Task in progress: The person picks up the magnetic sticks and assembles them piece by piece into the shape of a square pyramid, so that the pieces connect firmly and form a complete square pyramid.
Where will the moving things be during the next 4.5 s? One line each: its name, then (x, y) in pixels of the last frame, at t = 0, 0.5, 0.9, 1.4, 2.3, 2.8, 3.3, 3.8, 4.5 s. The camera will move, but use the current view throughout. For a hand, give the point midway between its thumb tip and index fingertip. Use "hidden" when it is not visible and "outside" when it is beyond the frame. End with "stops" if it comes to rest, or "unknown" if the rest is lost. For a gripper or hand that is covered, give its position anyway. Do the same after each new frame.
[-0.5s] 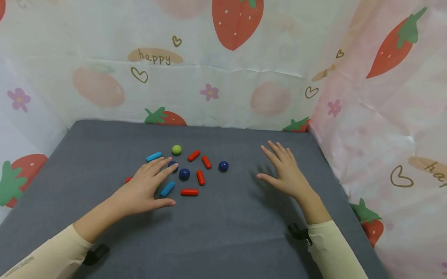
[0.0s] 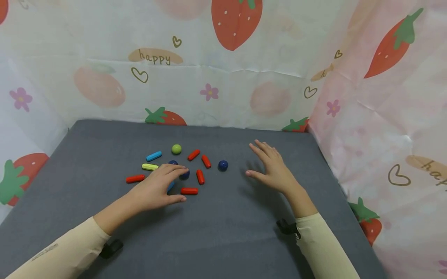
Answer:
red magnetic stick: (189, 191) (189, 191) (189, 191) (189, 191) (191, 191) (195, 189) (204, 178) (213, 172) (225, 176)
dark blue magnetic ball: (223, 165) (223, 165) (223, 165) (223, 165) (223, 165) (223, 165) (224, 166) (230, 170) (237, 177)
left hand: (187, 182) (191, 184) (193, 187) (193, 190) (192, 191) (195, 189) (205, 178) (213, 172) (223, 174)
right hand: (244, 158) (236, 156) (229, 156) (224, 159) (220, 162) (219, 163) (220, 164) (226, 167) (232, 172)

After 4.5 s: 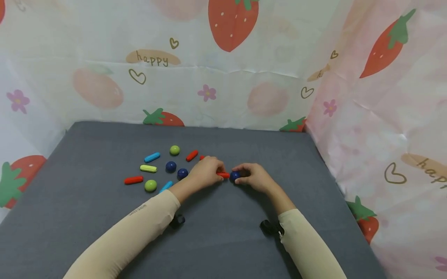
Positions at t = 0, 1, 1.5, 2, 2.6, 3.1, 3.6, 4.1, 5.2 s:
red magnetic stick: (223, 176) (227, 177) (226, 177) (227, 178) (227, 179) (230, 180) stops
dark blue magnetic ball: (235, 177) (238, 179) (238, 178) (239, 179) (240, 179) (243, 180) stops
dark blue magnetic ball: (182, 174) (182, 174) (182, 174) (182, 174) (182, 174) (183, 174) (183, 174) (189, 171) (219, 179)
left hand: (222, 175) (225, 177) (224, 175) (217, 172) (189, 168) (185, 169) (186, 171) (192, 171) (219, 177)
right hand: (230, 173) (232, 175) (233, 175) (233, 175) (234, 176) (237, 177) stops

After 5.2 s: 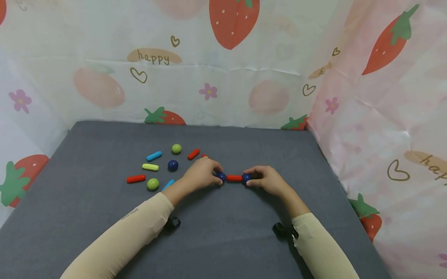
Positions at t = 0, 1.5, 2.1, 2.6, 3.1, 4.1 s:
dark blue magnetic ball: (247, 179) (247, 185) (246, 191) stops
dark blue magnetic ball: (221, 177) (222, 179) (223, 178) (225, 176) (229, 173) (236, 169)
left hand: (220, 176) (222, 176) (222, 175) (223, 173) (209, 164) (202, 173)
right hand: (240, 175) (229, 177) (229, 181) (229, 179) (232, 177) (237, 174)

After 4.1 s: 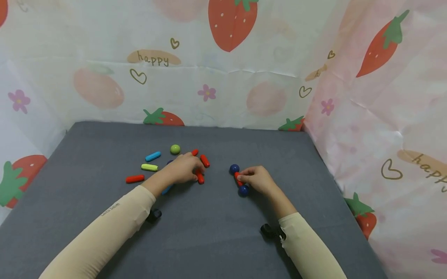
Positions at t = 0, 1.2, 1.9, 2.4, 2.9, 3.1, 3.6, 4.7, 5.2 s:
red magnetic stick: (200, 177) (215, 168) (224, 169) stops
left hand: (200, 174) (214, 168) (221, 168) (221, 169) (221, 169) (221, 169) (222, 168) (222, 169) (218, 165)
right hand: (235, 174) (235, 174) (235, 174) (235, 174) (235, 174) (236, 171) (234, 164) (231, 166) (231, 166)

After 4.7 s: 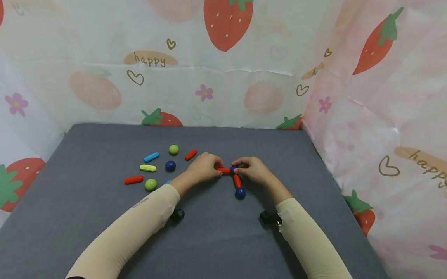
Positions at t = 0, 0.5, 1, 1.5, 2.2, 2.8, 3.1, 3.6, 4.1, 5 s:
green magnetic ball: (150, 184) (150, 184) (150, 184) (150, 184) (150, 184) (149, 185) (155, 177) (176, 166) (194, 165) (212, 173)
left hand: (221, 169) (216, 165) (200, 160) (167, 164) (157, 179) (157, 181) (161, 176) (180, 166) (197, 165) (213, 171)

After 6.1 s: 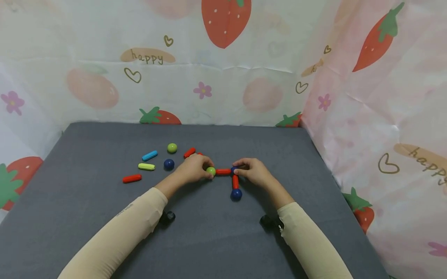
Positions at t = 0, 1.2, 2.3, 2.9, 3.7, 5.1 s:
red magnetic stick: (235, 182) (236, 189) (231, 191) stops
dark blue magnetic ball: (236, 195) (232, 202) (219, 198) (217, 194) stops
dark blue magnetic ball: (234, 170) (238, 178) (241, 186) stops
red magnetic stick: (223, 172) (226, 175) (233, 177) stops
green magnetic ball: (211, 172) (215, 173) (226, 167) (231, 167) stops
light blue magnetic stick: (164, 186) (164, 186) (164, 186) (165, 186) (167, 185) (208, 163)
left hand: (213, 171) (216, 171) (188, 163) (169, 178) (170, 184) (209, 163)
right hand: (230, 166) (222, 172) (229, 172) stops

